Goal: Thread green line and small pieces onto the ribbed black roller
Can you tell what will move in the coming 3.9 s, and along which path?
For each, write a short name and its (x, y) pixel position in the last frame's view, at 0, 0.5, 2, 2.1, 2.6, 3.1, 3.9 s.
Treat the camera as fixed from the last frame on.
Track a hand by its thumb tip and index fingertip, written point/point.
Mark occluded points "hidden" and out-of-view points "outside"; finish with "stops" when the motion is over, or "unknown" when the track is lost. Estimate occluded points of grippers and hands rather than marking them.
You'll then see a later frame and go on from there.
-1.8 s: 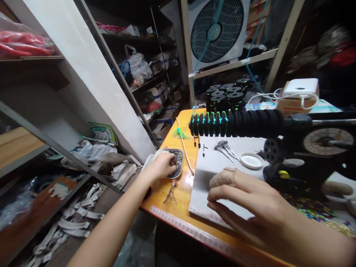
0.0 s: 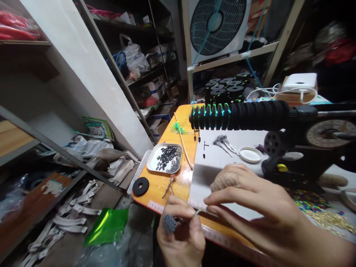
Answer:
bunch of grey stopper beads on wires: (170, 222) (175, 219) (175, 218) (175, 218) (176, 219) (175, 224) (170, 203)
left hand: (193, 209)/(192, 217) (204, 209)/(200, 218) (200, 207)/(198, 218) (202, 208)/(199, 218) (201, 211)/(200, 220) (198, 210)/(197, 218) (191, 202)/(193, 207)
right hand: (212, 203)/(209, 211) (218, 203)/(213, 210) (216, 206)/(211, 211) (216, 205)/(211, 210) (215, 205)/(211, 211) (210, 211)/(201, 210) (214, 211)/(209, 219)

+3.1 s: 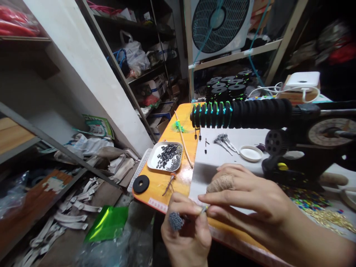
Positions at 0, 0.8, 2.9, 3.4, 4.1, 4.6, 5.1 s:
bunch of grey stopper beads on wires: (175, 221) (170, 200) hidden hidden (175, 201) (190, 202) (190, 202)
ribbed black roller: (241, 114) (241, 114) (231, 117) (241, 115) stops
left hand: (199, 207)/(197, 215) (191, 199)/(194, 204) unknown
right hand: (210, 209)/(201, 207) (215, 208)/(210, 216) (211, 102)/(221, 106) (211, 220)/(175, 197) (206, 213)/(204, 217) (209, 196)/(203, 204) (207, 203)/(201, 209)

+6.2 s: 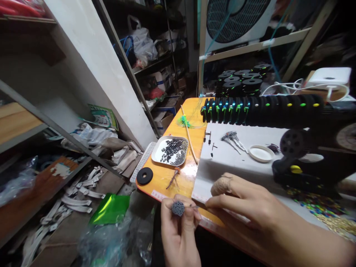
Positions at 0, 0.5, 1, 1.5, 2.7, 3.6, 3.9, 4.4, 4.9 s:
bunch of grey stopper beads on wires: (178, 208) (184, 213) (184, 206) (144, 184) (171, 195) (180, 213) (180, 228) (183, 230) (185, 227)
bunch of orange stopper beads on wires: (175, 176) (175, 176) (175, 176) (175, 176) (189, 193) (196, 202) (198, 211) (201, 212) (204, 212)
left hand: (187, 205)/(188, 212) (191, 208)/(194, 217) (198, 203)/(199, 208) (160, 182)/(159, 189) (189, 186)/(188, 192) (206, 199)/(204, 201) (198, 205)/(201, 214) (195, 208)/(203, 215) (200, 207)/(207, 216)
right hand: (212, 209)/(213, 216) (214, 212)/(208, 216) (217, 209)/(212, 215) (224, 197)/(219, 210) (218, 196)/(213, 204) (221, 200)/(213, 208) (212, 210)/(209, 217) (213, 213)/(215, 221) (217, 211)/(208, 214)

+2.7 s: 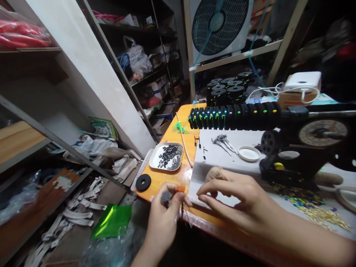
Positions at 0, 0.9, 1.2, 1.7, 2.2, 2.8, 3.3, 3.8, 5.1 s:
bunch of grey stopper beads on wires: (166, 197) (173, 213) (173, 226) (176, 228) (178, 225) (133, 214) (155, 187) (177, 203) (181, 202)
bunch of orange stopper beads on wires: (181, 194) (187, 202) (189, 210) (192, 211) (194, 210) (139, 198) (171, 183) (187, 180) (187, 180)
left hand: (181, 187)/(182, 194) (195, 198)/(196, 200) (189, 205)/(192, 212) (188, 208)/(193, 213) (192, 207)/(197, 214) (152, 190)/(152, 200) (161, 184)/(160, 178) (182, 198)/(186, 195) (190, 204)/(195, 218)
right hand: (204, 193)/(199, 201) (205, 197)/(199, 204) (200, 207)/(198, 214) (200, 209)/(202, 217) (203, 207)/(195, 210) (209, 196)/(203, 206) (205, 194)/(201, 204) (203, 197)/(199, 203) (202, 204)/(201, 207)

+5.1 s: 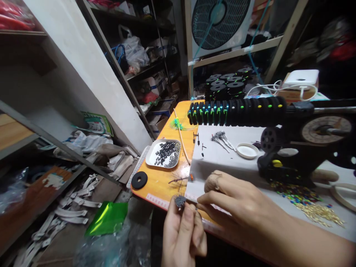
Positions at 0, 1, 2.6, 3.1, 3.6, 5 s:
bunch of grey stopper beads on wires: (180, 202) (183, 200) hidden (184, 211) (191, 208) (177, 221)
left hand: (189, 204)/(194, 218) (193, 203)/(196, 211) unknown
right hand: (201, 204)/(200, 207) (205, 207)/(201, 212) (213, 214)/(196, 217) (202, 202)/(203, 217) (204, 198)/(202, 210) (201, 210)/(201, 225)

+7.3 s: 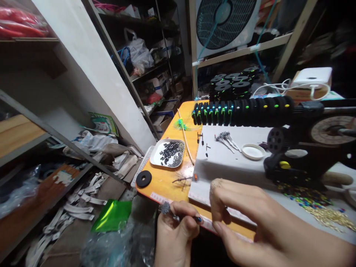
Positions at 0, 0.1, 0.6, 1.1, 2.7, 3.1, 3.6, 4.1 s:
bunch of grey stopper beads on wires: (165, 208) (165, 208) (166, 212) (165, 220) (159, 212) (181, 199) (193, 204) (194, 206)
left hand: (192, 218)/(191, 216) (195, 220)/(192, 217) (198, 217)/(194, 217) (198, 215)/(193, 214) (177, 201)/(175, 198) (190, 202)/(196, 204) (199, 208)/(194, 200) (199, 211)/(184, 196)
right hand: (227, 221)/(228, 233) (228, 224)/(229, 236) (216, 217)/(215, 230) (211, 210)/(202, 217) (207, 212)/(199, 225) (205, 197)/(201, 205) (207, 199)/(202, 208) (204, 200)/(199, 209)

